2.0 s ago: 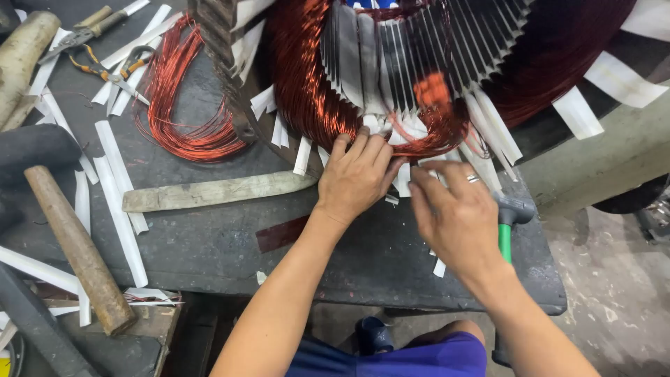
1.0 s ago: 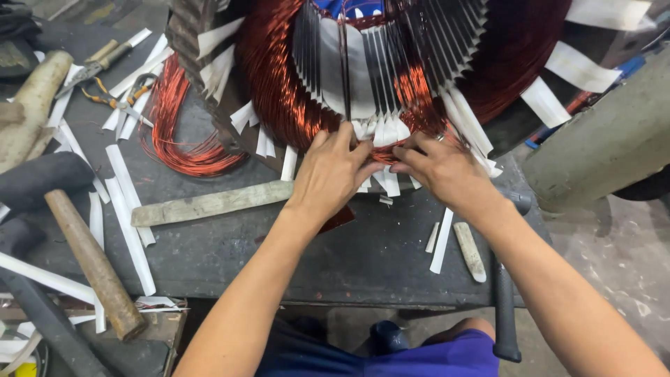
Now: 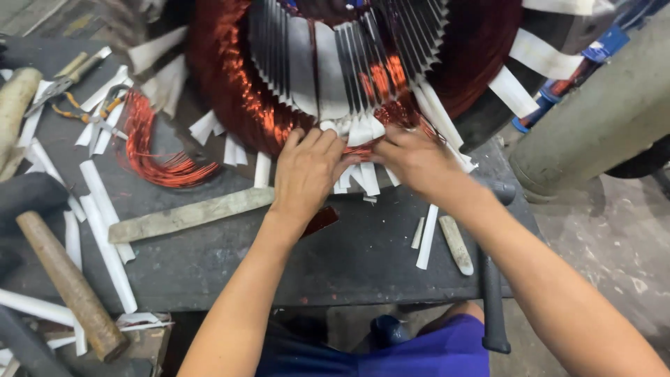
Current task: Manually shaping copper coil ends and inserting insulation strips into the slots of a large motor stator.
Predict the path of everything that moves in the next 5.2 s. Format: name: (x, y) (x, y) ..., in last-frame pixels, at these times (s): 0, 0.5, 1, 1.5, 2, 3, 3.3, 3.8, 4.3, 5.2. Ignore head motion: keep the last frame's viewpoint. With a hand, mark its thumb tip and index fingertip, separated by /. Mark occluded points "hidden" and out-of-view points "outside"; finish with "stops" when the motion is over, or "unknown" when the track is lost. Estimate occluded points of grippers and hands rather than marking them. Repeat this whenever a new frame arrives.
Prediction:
loose copper wire coil: (396, 113) (388, 115) (393, 113) (394, 114) (388, 118) (389, 117) (385, 125) (391, 115) stops
right hand: (368, 158)/(374, 156) (363, 155)/(370, 151) stops

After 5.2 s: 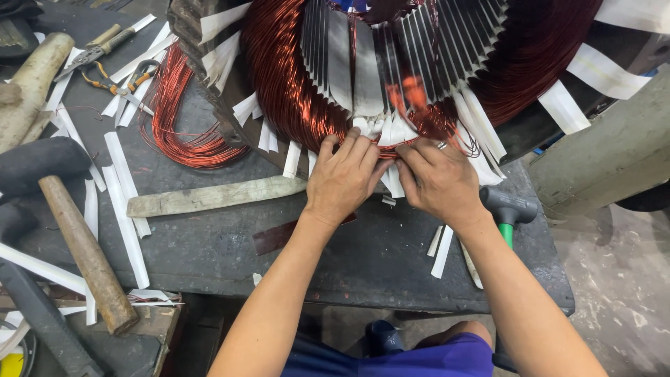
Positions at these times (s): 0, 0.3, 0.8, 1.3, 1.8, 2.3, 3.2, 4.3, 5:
loose copper wire coil: (427, 121) (434, 118) (431, 119) (430, 120) (417, 131) (427, 118) (427, 120) (422, 120) (413, 127)
right hand: (399, 160)/(400, 149) (396, 160)/(397, 149) (397, 160)/(398, 148) (397, 159)/(397, 147) (401, 161)/(402, 150) (408, 156)/(414, 112) (414, 154)/(411, 118) (412, 146)/(402, 116) (403, 153)/(396, 143)

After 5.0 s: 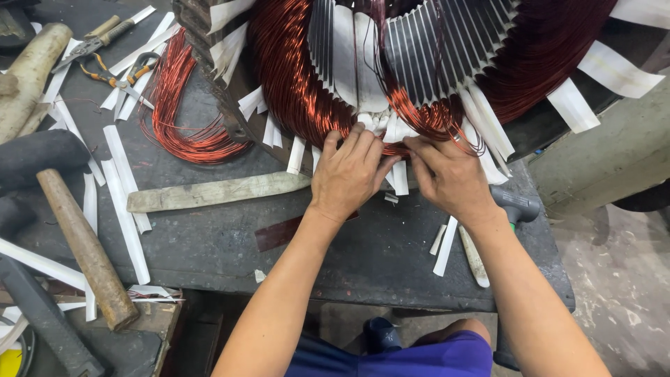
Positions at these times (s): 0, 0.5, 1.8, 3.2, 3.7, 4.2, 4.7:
loose copper wire coil: (419, 124) (418, 126) (416, 131) (429, 123) (422, 124) (435, 117) (430, 119)

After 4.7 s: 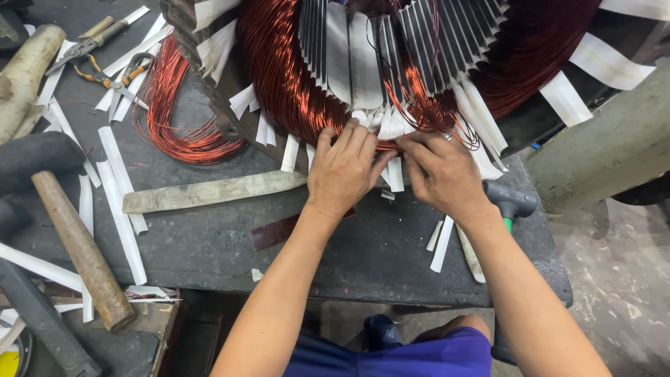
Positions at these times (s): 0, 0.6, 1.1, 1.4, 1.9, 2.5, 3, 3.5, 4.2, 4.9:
loose copper wire coil: (423, 115) (410, 126) (409, 130) (412, 129) (410, 129) (412, 130) (426, 117) (425, 119) (425, 123) (420, 135)
right hand: (405, 153)/(398, 143) (407, 153)/(399, 144) (404, 153)/(396, 143) (406, 152)/(395, 142) (405, 152)/(398, 141) (405, 151)/(397, 143) (408, 152)/(400, 146) (408, 152)/(401, 145) (401, 147)/(394, 131) (399, 178)/(378, 168)

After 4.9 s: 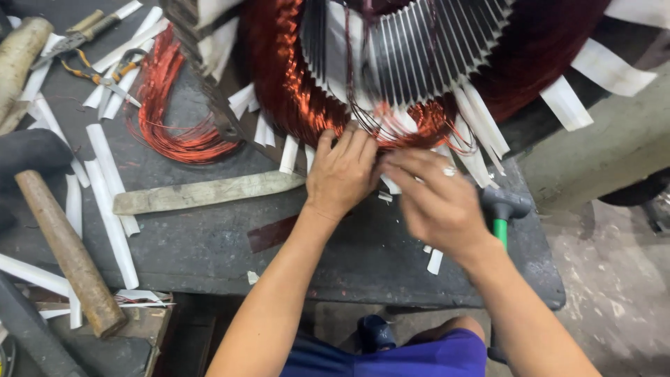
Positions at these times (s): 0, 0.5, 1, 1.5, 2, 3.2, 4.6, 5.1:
loose copper wire coil: (419, 136) (419, 136) (418, 128) (430, 116) (421, 118) (442, 109) (418, 117) (413, 123)
left hand: (385, 158)/(372, 147) (377, 153)/(373, 143) (364, 159)/(365, 137) (375, 156)/(366, 152) (384, 158)/(368, 148) (389, 158)/(369, 146) (385, 172)/(376, 137) (396, 165)/(374, 142)
right hand: (399, 180)/(379, 170) (367, 177)/(346, 149) (338, 144)/(335, 103) (365, 138)/(382, 92) (380, 154)/(372, 130) (404, 160)/(406, 159) (394, 153)/(392, 143) (403, 138)/(402, 129)

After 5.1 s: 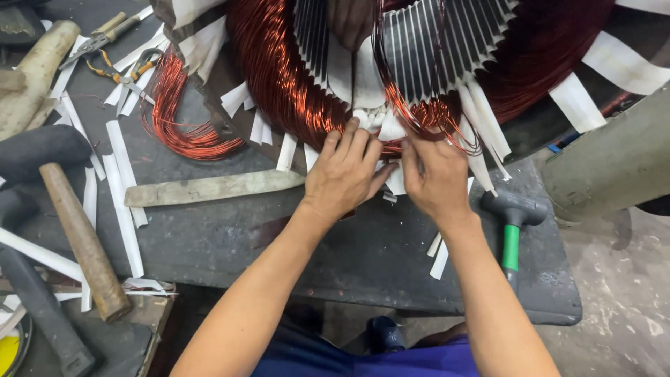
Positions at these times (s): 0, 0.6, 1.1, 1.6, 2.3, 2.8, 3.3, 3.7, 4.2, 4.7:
loose copper wire coil: (412, 124) (425, 117) (410, 125) (409, 127) (424, 114) (424, 118) (428, 114) (422, 118) stops
left hand: (396, 166)/(372, 142) (371, 165)/(372, 139) (357, 187)/(370, 147) (356, 189)/(370, 146) (361, 181)/(371, 144) (362, 164)/(371, 142) (363, 158)/(371, 143) (363, 162)/(370, 143) (362, 167)/(370, 144) (361, 190)/(371, 146)
right hand: (399, 138)/(399, 129) (408, 135)/(406, 126) (398, 132)/(394, 118) (407, 138)/(408, 102) (400, 136)/(435, 79) (405, 138)/(431, 84) (408, 139)/(427, 86) (410, 140)/(428, 85) (410, 141)/(425, 86) (408, 142)/(420, 90)

